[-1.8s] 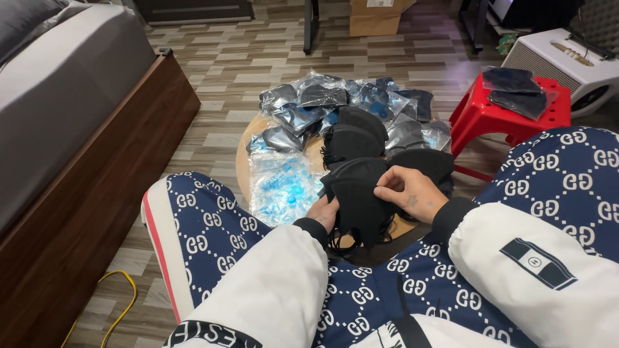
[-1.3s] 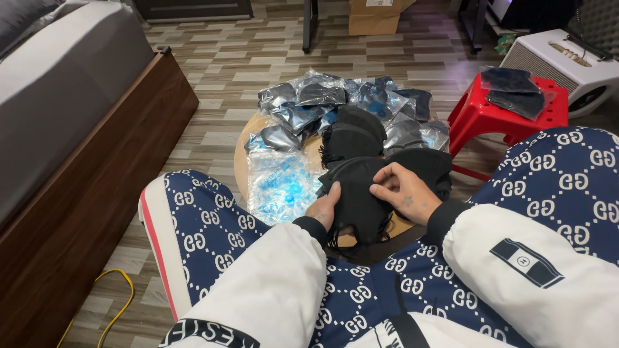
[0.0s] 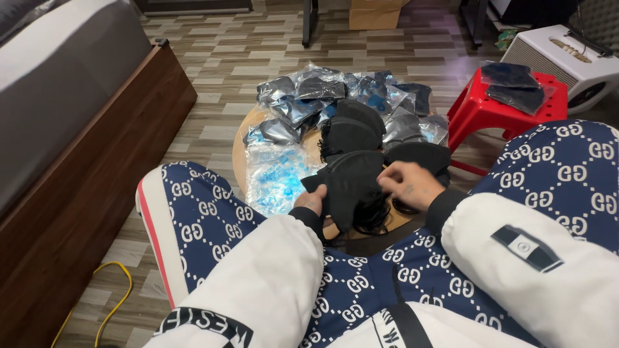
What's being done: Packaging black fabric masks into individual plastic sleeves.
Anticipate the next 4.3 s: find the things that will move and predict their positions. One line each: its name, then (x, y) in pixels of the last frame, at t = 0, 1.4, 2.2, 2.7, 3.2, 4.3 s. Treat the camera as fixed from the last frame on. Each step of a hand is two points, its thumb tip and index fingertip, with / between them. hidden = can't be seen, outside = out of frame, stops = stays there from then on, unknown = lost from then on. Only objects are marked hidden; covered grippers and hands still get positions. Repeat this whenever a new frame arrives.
stack of black fabric masks: (339, 194) (339, 191) (336, 188) (352, 195) (361, 194) (345, 196)
black fabric mask: (421, 158) (418, 160) (359, 191) (362, 195) hidden hidden
left hand: (324, 182)/(317, 190) (329, 179)/(321, 186) (345, 183)/(343, 186) (349, 173)/(338, 185) (333, 164)/(346, 156) (338, 184)/(328, 190)
right hand: (382, 181)/(382, 179) (439, 130)/(435, 131) (379, 180)/(383, 182) (377, 179)/(378, 179) (374, 176)/(368, 186) (415, 175)/(414, 168)

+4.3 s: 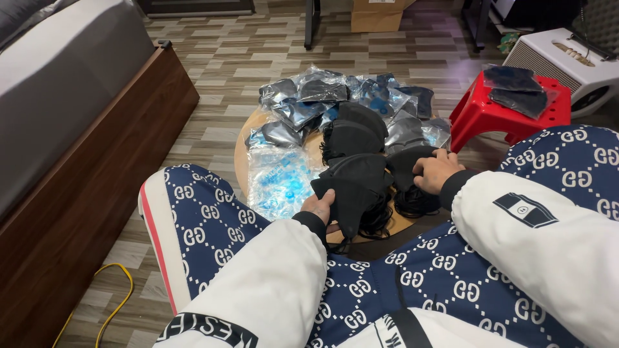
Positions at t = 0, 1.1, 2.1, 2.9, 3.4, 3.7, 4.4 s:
stack of black fabric masks: (346, 199) (342, 195) (351, 200) (361, 196) (345, 198) stops
black fabric mask: (413, 167) (419, 163) (361, 197) hidden hidden hidden hidden
left hand: (339, 187)/(330, 193) (331, 183)/(323, 190) (354, 168)/(343, 185) (332, 164)/(349, 160) (329, 189)/(323, 192) stops
right hand: (416, 178)/(416, 171) (443, 137)/(441, 136) (380, 184)/(384, 180) (378, 179)/(372, 187) (396, 180)/(398, 178) (418, 177)/(420, 173) (426, 174)/(430, 168)

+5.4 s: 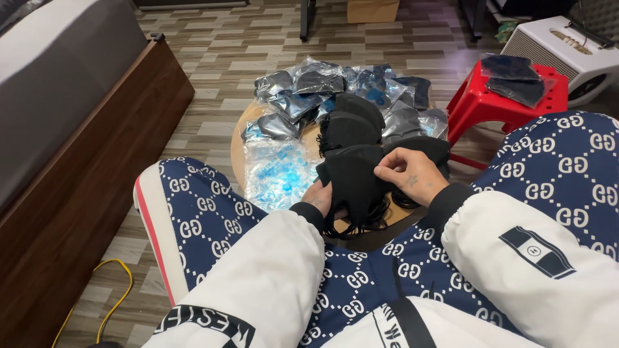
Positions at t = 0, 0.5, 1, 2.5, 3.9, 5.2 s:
stack of black fabric masks: (337, 186) (351, 190) (355, 181) (344, 186) (340, 186) (358, 188)
black fabric mask: (422, 150) (422, 150) (422, 150) (408, 156) (359, 183) (360, 187)
left hand: (337, 168)/(337, 172) (349, 161)/(341, 175) (322, 148)/(334, 141) (332, 175)/(324, 180) (346, 172)/(345, 176) (349, 165)/(342, 170)
right hand: (377, 172)/(381, 170) (380, 173)/(383, 168) (377, 167)/(370, 176) (415, 171)/(415, 161) (382, 177)/(386, 175) (373, 168)/(369, 174)

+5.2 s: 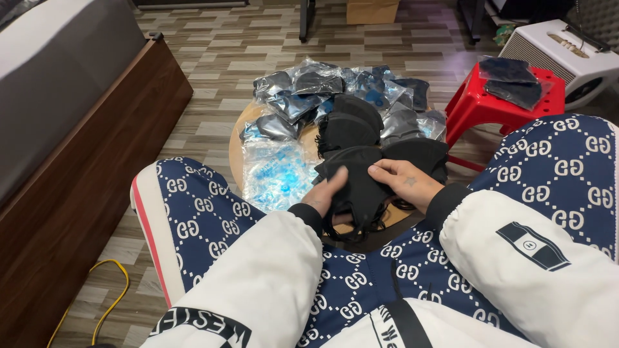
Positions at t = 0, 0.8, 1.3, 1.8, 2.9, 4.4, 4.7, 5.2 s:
stack of black fabric masks: (356, 189) (340, 185) (339, 186) (323, 177) (356, 187) (341, 188) stops
black fabric mask: (418, 154) (406, 155) (413, 159) (357, 178) (358, 186) hidden hidden hidden
black fabric mask: hidden hidden hidden hidden (421, 155) (408, 157) (412, 162) (415, 155)
left hand: (347, 165)/(340, 170) (329, 174)/(319, 178) (327, 175)/(318, 178) (322, 172)/(316, 175) (333, 154)/(335, 167) (325, 174)/(316, 183) stops
right hand: (371, 168)/(367, 174) (412, 169)/(412, 161) (432, 138)/(427, 133) (380, 160)/(374, 152) (376, 170)/(373, 178) (417, 175)/(418, 164) (436, 151)/(438, 138) (444, 132)/(442, 128)

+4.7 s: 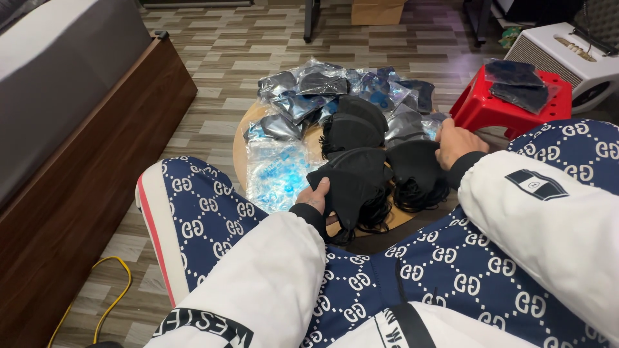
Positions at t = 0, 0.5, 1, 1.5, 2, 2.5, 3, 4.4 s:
stack of black fabric masks: (343, 189) (340, 191) (337, 186) (355, 194) (360, 189) (370, 194) (376, 178) (382, 159)
clear plastic sleeve: hidden hidden hidden hidden (283, 175) (283, 175) (285, 176) (333, 175)
black fabric mask: (415, 164) (418, 157) (358, 182) (362, 192) hidden hidden hidden hidden
left hand: (329, 173)/(318, 182) (327, 172)/(317, 179) (342, 169)/(335, 172) (353, 159)/(343, 174) (327, 152)/(344, 146) (346, 179)/(342, 175) (294, 173)/(284, 177) (309, 154)/(309, 154)
right hand: (440, 153)/(442, 141) (448, 135)/(446, 130) (379, 173)/(384, 170) (377, 174)/(381, 169) (377, 166)/(370, 172) (382, 165)/(382, 167) (382, 169)/(388, 166) (394, 154)/(395, 147)

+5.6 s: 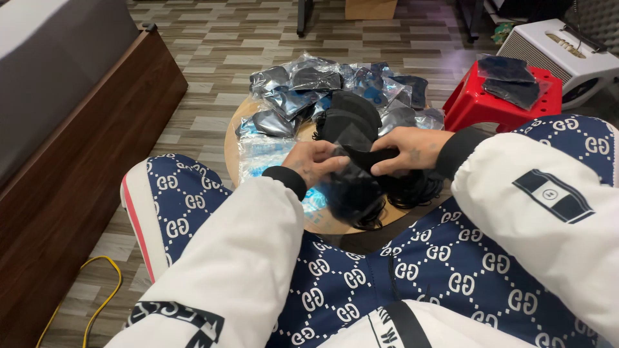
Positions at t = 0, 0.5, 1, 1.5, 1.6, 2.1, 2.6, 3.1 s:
stack of black fabric masks: (365, 166) (354, 166) (350, 161) (351, 168) (352, 170) (317, 144) (342, 128) (367, 113)
clear plastic sleeve: (348, 180) (348, 168) (355, 158) (357, 164) (357, 166) (317, 135) (335, 121) (363, 109)
left hand: (347, 162)/(343, 156) (332, 135)/(304, 113) (341, 156)/(331, 155) (342, 157)/(334, 158) (341, 154)/(334, 157) (298, 136)/(295, 138) (323, 148)/(320, 144) (343, 155)/(339, 144)
right hand: (375, 173)/(366, 161) (379, 168)/(369, 166) (368, 158)/(368, 160) (364, 163)/(369, 169) (366, 165)/(372, 171) (400, 140)/(395, 141) (376, 132)/(377, 136) (398, 115)/(407, 112)

